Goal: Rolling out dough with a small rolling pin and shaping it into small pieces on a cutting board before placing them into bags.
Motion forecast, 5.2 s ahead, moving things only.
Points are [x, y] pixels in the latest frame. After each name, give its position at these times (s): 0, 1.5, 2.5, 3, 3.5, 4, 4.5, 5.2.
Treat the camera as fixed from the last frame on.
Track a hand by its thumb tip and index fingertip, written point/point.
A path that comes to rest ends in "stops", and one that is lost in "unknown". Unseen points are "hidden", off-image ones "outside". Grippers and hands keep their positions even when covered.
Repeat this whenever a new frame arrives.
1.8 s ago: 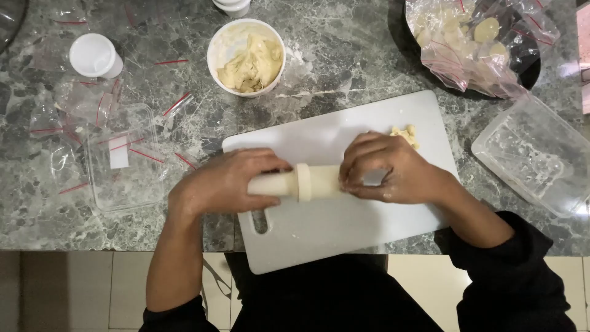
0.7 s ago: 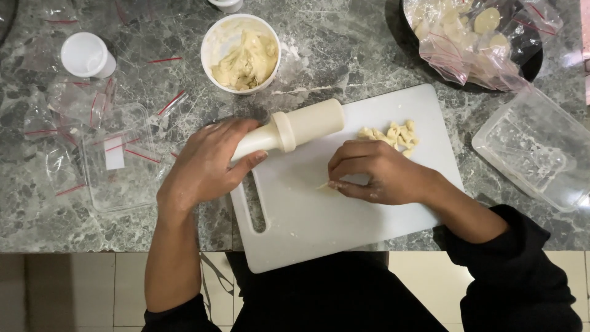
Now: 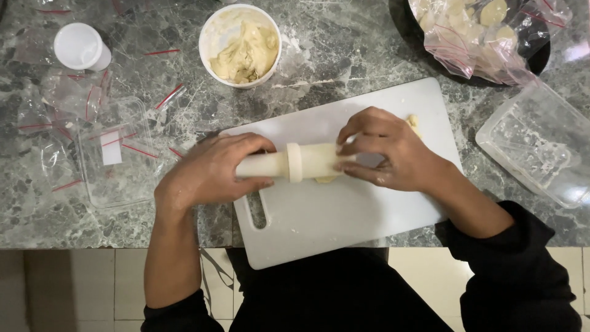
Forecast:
small white rolling pin: [293, 162] [292, 150] [296, 154] [299, 184] [301, 192] [300, 163] [295, 143] [298, 148]
small dough piece: [324, 178] [324, 152] [337, 176] stops
left hand: [275, 183]/[275, 153] [277, 159]/[273, 149] [278, 169]/[280, 148] [293, 201]/[286, 171] [285, 216]/[282, 184] [286, 182]/[283, 155] [278, 155]/[274, 141] [280, 159]/[277, 144]
right hand: [338, 166]/[341, 159] [332, 160]/[328, 143] [349, 160]/[341, 143] [345, 200]/[347, 199] [347, 219]/[351, 216] [340, 173]/[345, 166] [340, 150]/[335, 138] [347, 144]/[345, 130]

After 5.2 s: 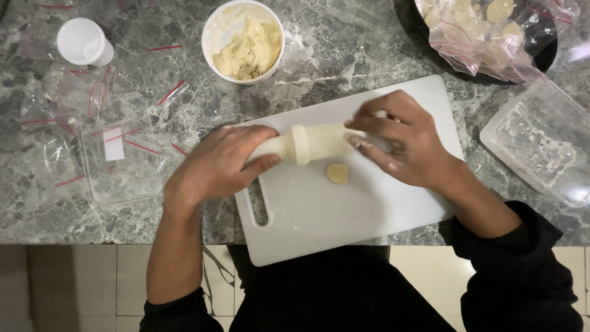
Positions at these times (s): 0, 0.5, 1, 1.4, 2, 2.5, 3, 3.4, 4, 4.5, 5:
small white rolling pin: [301, 145] [303, 173] [302, 158] [301, 151] [291, 131] [300, 161] [301, 160] [302, 171] [298, 144] [285, 125] [293, 93]
left hand: [283, 156]/[279, 141] [287, 192]/[282, 167] [287, 178]/[280, 158] [285, 162]/[283, 141] [269, 142]/[271, 128] [282, 177]/[281, 152] [288, 174]/[283, 153] [285, 196]/[286, 163] [283, 160]/[280, 140] [270, 147]/[262, 130] [276, 122]/[272, 89]
right hand: [350, 141]/[348, 127] [347, 184]/[351, 184] [346, 155]/[350, 152] [343, 156]/[340, 143] [341, 177]/[335, 176] [344, 168]/[346, 164] [347, 167]/[346, 164] [345, 190]/[345, 189] [346, 151]/[346, 147] [343, 160]/[345, 162] [345, 164]/[345, 163]

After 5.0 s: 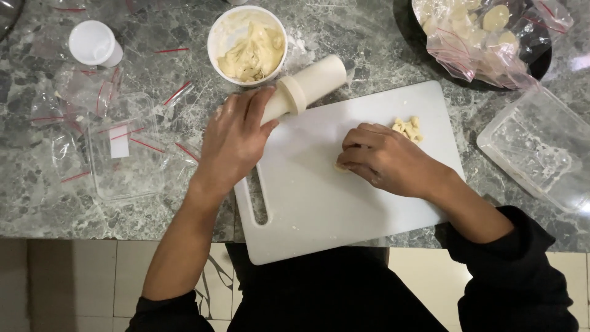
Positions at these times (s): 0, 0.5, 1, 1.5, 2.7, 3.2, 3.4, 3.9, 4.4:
small dough piece: [342, 165] [340, 161] [343, 157] [343, 160] [340, 178] [335, 178] [335, 176] [332, 179] [326, 179]
small clear zip bag with red strip: [181, 166] [181, 166] [183, 168] [184, 162] [324, 179] [325, 182] [326, 182] [331, 182] [327, 180]
left hand: [277, 122]/[274, 89] [167, 106]/[160, 86] [209, 166]/[181, 143] [208, 162]/[180, 141] [337, 195]/[329, 158] [337, 193]/[334, 164] [336, 192]/[333, 164] [334, 190]/[330, 162] [331, 192]/[322, 159]
right hand: [344, 164]/[343, 163] [344, 165]/[337, 156] [348, 165]/[340, 142] [346, 161]/[348, 157] [346, 176]/[345, 174] [343, 174]/[336, 173] [345, 172]/[338, 167] [338, 176]/[344, 174] [339, 182]/[331, 177]

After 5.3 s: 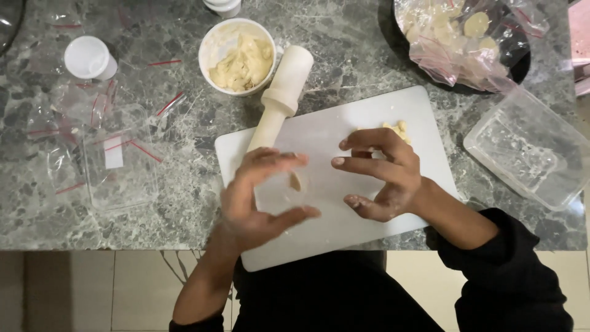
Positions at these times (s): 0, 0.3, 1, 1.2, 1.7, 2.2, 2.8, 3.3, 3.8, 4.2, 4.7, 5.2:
small dough piece: [295, 182] [309, 203] [300, 210] [297, 211] [314, 210] [330, 208] [336, 190] hidden hidden hidden hidden hidden
small clear zip bag with red strip: [296, 186] [304, 199] [284, 195] [303, 198] [312, 198] [328, 200] [335, 188] [337, 183] [382, 117] [447, 52] [450, 48] [450, 48]
left hand: [318, 207]/[292, 160] [319, 234]/[302, 170] [276, 212]/[278, 165] [302, 195]/[301, 170] [298, 188]/[311, 160] [277, 160]/[292, 155] [281, 162]/[291, 157] [280, 163]/[290, 157] [278, 163]/[287, 161] [279, 161]/[289, 163] [146, 154]/[142, 151] [159, 166]/[134, 155]
right hand: [348, 197]/[335, 167] [347, 198]/[336, 167] [338, 190]/[327, 172] [325, 203]/[320, 190] [324, 209]/[323, 210] [334, 182]/[334, 187] [339, 180]/[336, 184] [335, 181]/[338, 185] [395, 106]/[382, 111] [433, 63]/[444, 48] [394, 83]/[400, 79] [359, 154]/[356, 128]

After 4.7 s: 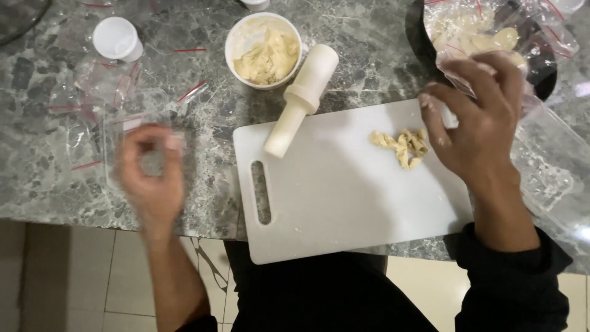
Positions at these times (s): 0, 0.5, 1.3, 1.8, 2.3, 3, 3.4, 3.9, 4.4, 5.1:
small dough piece: [377, 138] [381, 139] [341, 179] [334, 168] hidden hidden hidden [330, 178] stops
left hand: [173, 139]/[169, 135] [179, 153]/[156, 139] [250, 145]/[239, 129] [298, 135]/[288, 101] [275, 126]/[266, 106] [290, 134]/[280, 99] [291, 129]/[278, 100] [288, 124]/[278, 93] [287, 125]/[277, 96] [284, 123]/[275, 97]
right hand: [425, 90]/[431, 88] [380, 158]/[378, 132] [343, 181]/[341, 176] [340, 174]/[337, 173] [336, 179]/[327, 182] [334, 184]/[327, 182] [338, 185]/[325, 184] [364, 197]/[356, 185] [412, 221]/[408, 206] [389, 213]/[380, 203]

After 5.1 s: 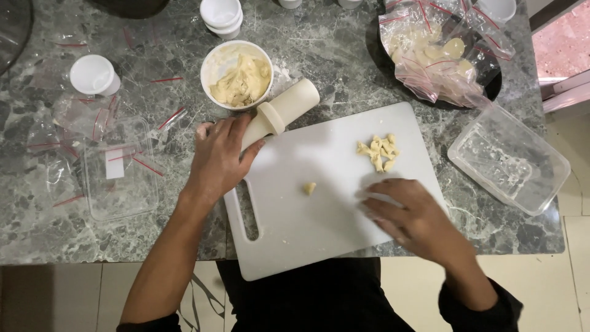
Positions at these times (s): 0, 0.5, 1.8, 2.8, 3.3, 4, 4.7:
small white rolling pin: [273, 117] [272, 118] [291, 150] [294, 172] [300, 191] [304, 202] [300, 186]
small dough piece: [310, 187] [305, 193] hidden [319, 192] hidden hidden [321, 201]
left hand: [261, 141]/[250, 117] [261, 142]/[250, 118] [271, 168]/[269, 142] [277, 195]/[276, 165] [282, 211]/[280, 180] [294, 220]/[282, 190] [286, 192]/[278, 176]
right hand: [366, 215]/[358, 207] [317, 226]/[301, 197] [335, 197]/[326, 191] [332, 206]/[317, 198] [359, 186]/[346, 167] [347, 226]/[338, 199] [332, 196]/[328, 165]

